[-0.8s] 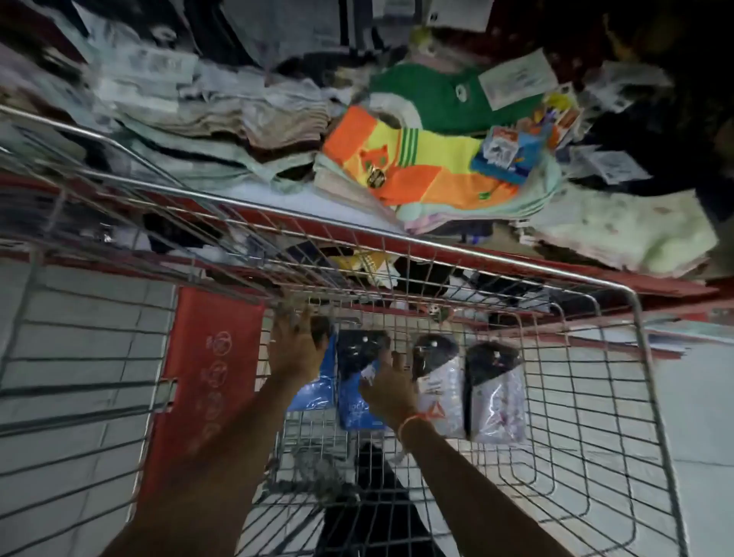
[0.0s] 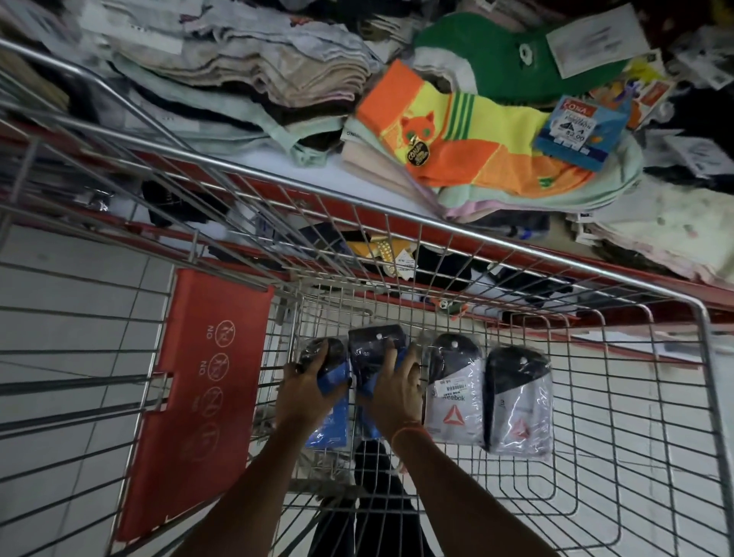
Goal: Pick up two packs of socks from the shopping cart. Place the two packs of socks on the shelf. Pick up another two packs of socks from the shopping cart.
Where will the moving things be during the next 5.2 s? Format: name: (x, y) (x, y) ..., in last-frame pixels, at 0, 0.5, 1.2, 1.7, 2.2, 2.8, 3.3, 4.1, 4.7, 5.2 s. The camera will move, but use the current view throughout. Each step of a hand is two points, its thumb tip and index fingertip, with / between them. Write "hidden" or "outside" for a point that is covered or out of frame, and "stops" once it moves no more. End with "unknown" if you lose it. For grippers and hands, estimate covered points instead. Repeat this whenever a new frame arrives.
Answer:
blue and black sock pack: (325, 393) (322, 393) (338, 299) hidden hidden hidden hidden hidden hidden hidden
blue and black sock pack: (377, 380) (385, 381) (627, 371) hidden hidden hidden hidden hidden hidden hidden
left hand: (352, 387)/(321, 343) (351, 398)/(315, 333) (441, 332)/(326, 57) unknown
right hand: (356, 386)/(395, 337) (361, 390)/(388, 317) (478, 349)/outside unknown

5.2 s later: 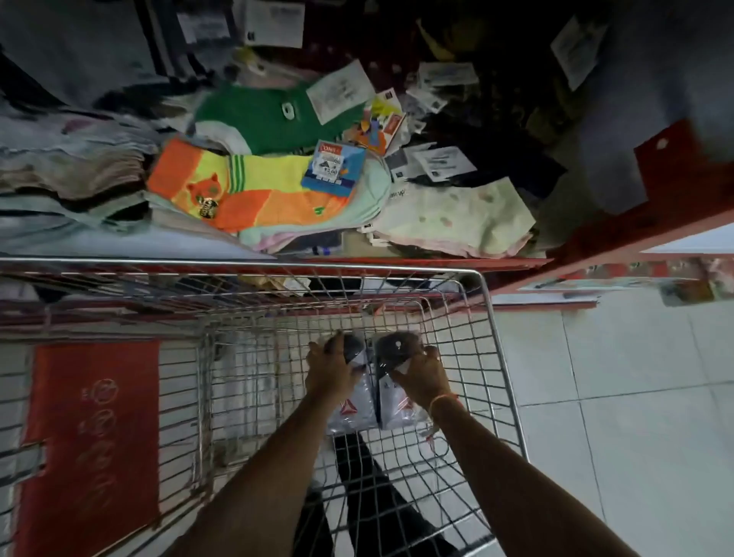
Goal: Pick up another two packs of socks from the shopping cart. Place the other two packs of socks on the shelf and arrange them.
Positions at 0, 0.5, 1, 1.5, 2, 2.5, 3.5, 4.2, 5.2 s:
grey and black Reebok sock pack: (350, 385) (330, 391) (327, 396) (298, 382) hidden hidden hidden hidden hidden
grey and black Reebok sock pack: (400, 380) (400, 379) (394, 380) (417, 356) (671, 87) hidden hidden hidden hidden
left hand: (364, 367)/(338, 330) (357, 394)/(329, 346) (357, 402)/(325, 338) (344, 376)/(280, 279) unknown
right hand: (391, 376)/(403, 339) (369, 379)/(398, 328) (365, 386)/(391, 326) (368, 366)/(446, 274) unknown

